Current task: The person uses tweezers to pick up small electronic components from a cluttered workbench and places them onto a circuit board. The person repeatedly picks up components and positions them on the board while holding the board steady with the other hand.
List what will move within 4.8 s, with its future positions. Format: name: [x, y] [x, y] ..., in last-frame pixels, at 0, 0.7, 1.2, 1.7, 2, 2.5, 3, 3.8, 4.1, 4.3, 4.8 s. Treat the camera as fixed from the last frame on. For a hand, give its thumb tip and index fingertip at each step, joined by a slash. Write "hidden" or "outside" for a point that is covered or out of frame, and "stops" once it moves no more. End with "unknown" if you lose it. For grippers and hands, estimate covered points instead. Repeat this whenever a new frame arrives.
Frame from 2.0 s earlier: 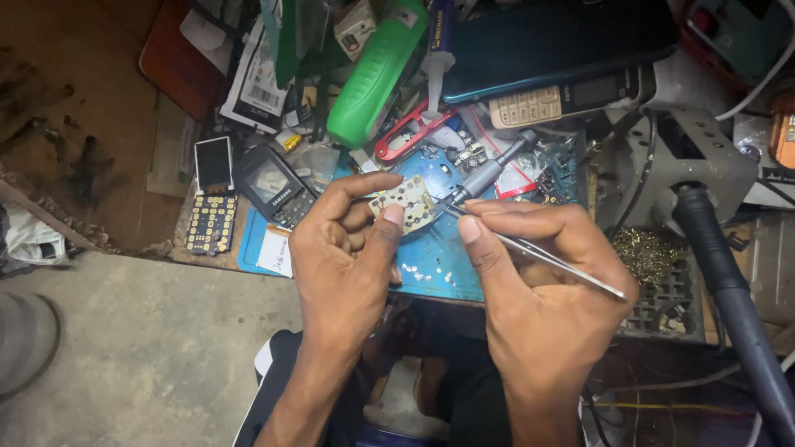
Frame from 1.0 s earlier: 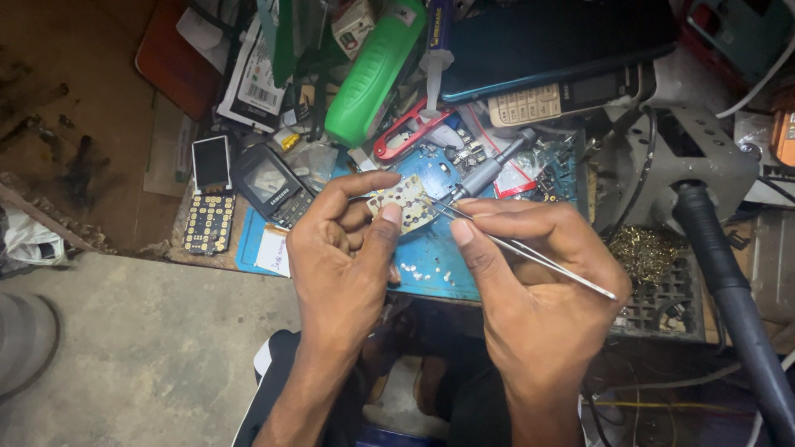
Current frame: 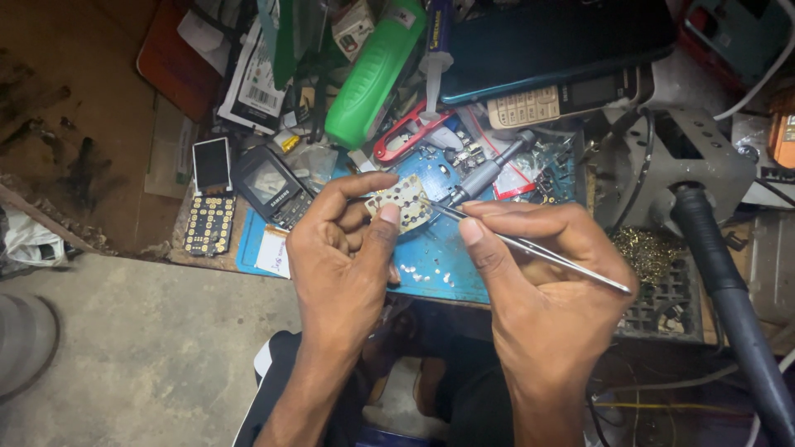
right hand: [470, 224]/[495, 220] [463, 225]/[484, 223] [465, 225]/[486, 223] [460, 229]/[478, 227] stops

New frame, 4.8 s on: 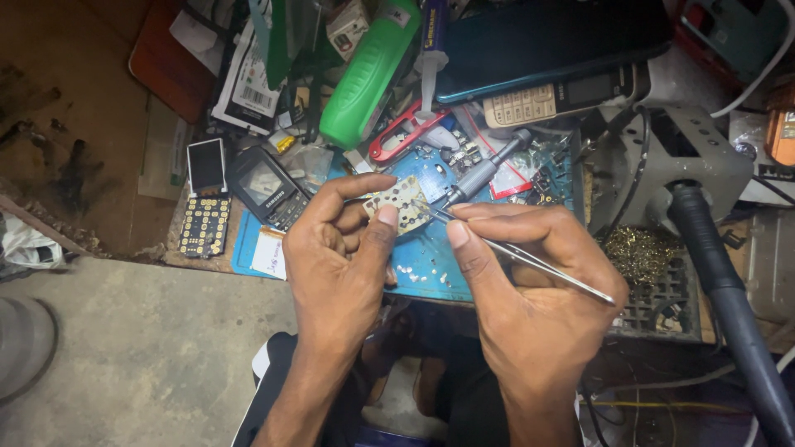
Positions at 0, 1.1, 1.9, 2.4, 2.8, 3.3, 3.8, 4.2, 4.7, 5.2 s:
metal tweezers: [517, 253] [515, 254] [520, 254] [518, 254] [516, 253] [516, 254] [518, 255] [536, 254] [523, 270] [508, 278]
left hand: [395, 208]/[391, 181] [395, 209]/[389, 181] [392, 209]/[388, 181] [394, 211]/[391, 184] [393, 209]/[389, 182] [394, 210]/[388, 182] [394, 209]/[391, 182] [391, 211]/[388, 181] [380, 214]/[379, 182] [381, 215]/[382, 185]
right hand: [458, 226]/[475, 226] [459, 228]/[476, 228] [466, 227]/[483, 228] [462, 226]/[479, 227] [461, 228]/[478, 229] [460, 228]/[478, 229] [462, 228]/[479, 228] [477, 227]/[502, 230] [459, 262]/[472, 250] [449, 279]/[458, 268]

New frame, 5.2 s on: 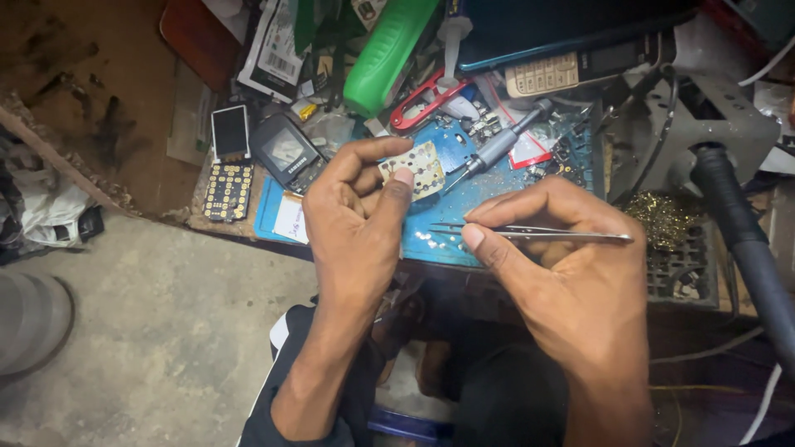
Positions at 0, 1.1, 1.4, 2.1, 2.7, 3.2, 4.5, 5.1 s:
small white keypad circuit board: [412, 173] [408, 172] [407, 173] [406, 173] [407, 172] [409, 173] [395, 169] [396, 170]
metal tweezers: [532, 232] [534, 239] [538, 244] [544, 249] [546, 249] [550, 232] [539, 239] [534, 240]
left hand: [405, 174]/[407, 145] [401, 174]/[403, 143] [400, 174]/[405, 143] [401, 174]/[404, 142] [401, 174]/[405, 143] [401, 175]/[405, 144] [389, 169]/[388, 141] [390, 168]/[389, 143]
right hand: [473, 234]/[482, 223] [476, 233]/[489, 225] [489, 238]/[497, 239] [497, 244]/[509, 247] [496, 241]/[506, 242] [501, 223]/[512, 220] [478, 236]/[488, 225] [478, 239]/[484, 228]

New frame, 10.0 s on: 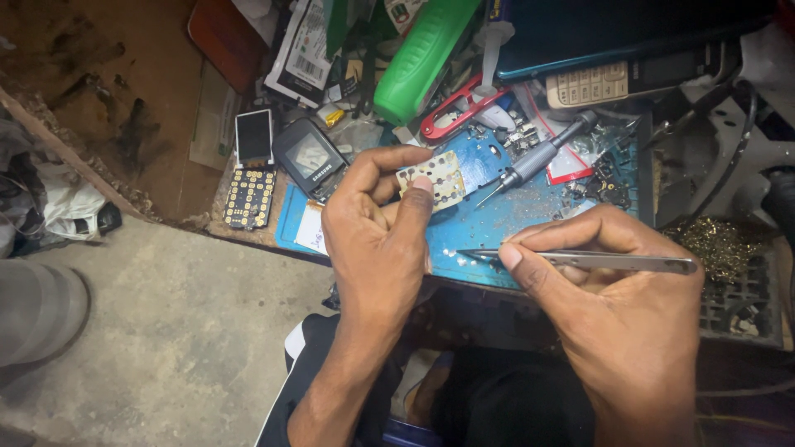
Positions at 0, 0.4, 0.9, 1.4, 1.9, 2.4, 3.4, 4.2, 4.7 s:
metal tweezers: [576, 258] [584, 259] [577, 259] [570, 261] [573, 261] [571, 261] [558, 273] [573, 264] [570, 265]
right hand: [514, 251]/[526, 241] [519, 251]/[534, 245] [513, 252]/[525, 242] [506, 253]/[519, 243] [509, 255]/[521, 246] [505, 259]/[518, 249] [498, 276]/[506, 264] [509, 261]/[517, 249] [504, 260]/[515, 249]

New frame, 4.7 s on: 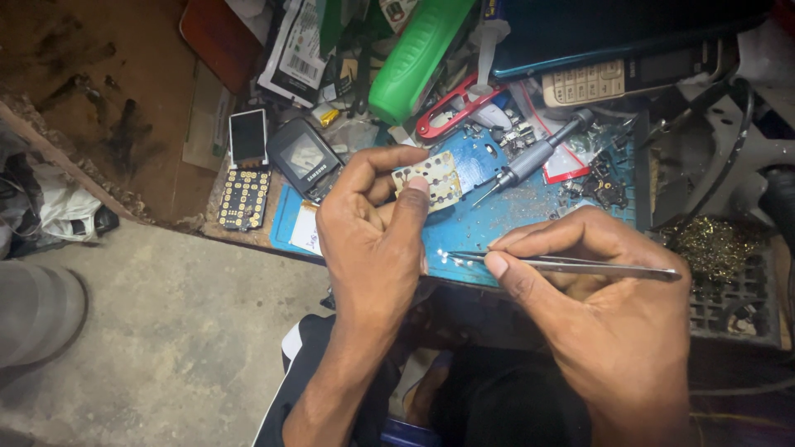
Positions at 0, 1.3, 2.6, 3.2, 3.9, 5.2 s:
metal tweezers: [564, 264] [559, 263] [557, 267] [552, 268] [549, 269] [545, 267]
right hand: [498, 260]/[509, 249] [496, 262]/[509, 250] [494, 268]/[508, 256] [489, 273]/[504, 258] [489, 270]/[505, 261] [482, 268]/[498, 257]

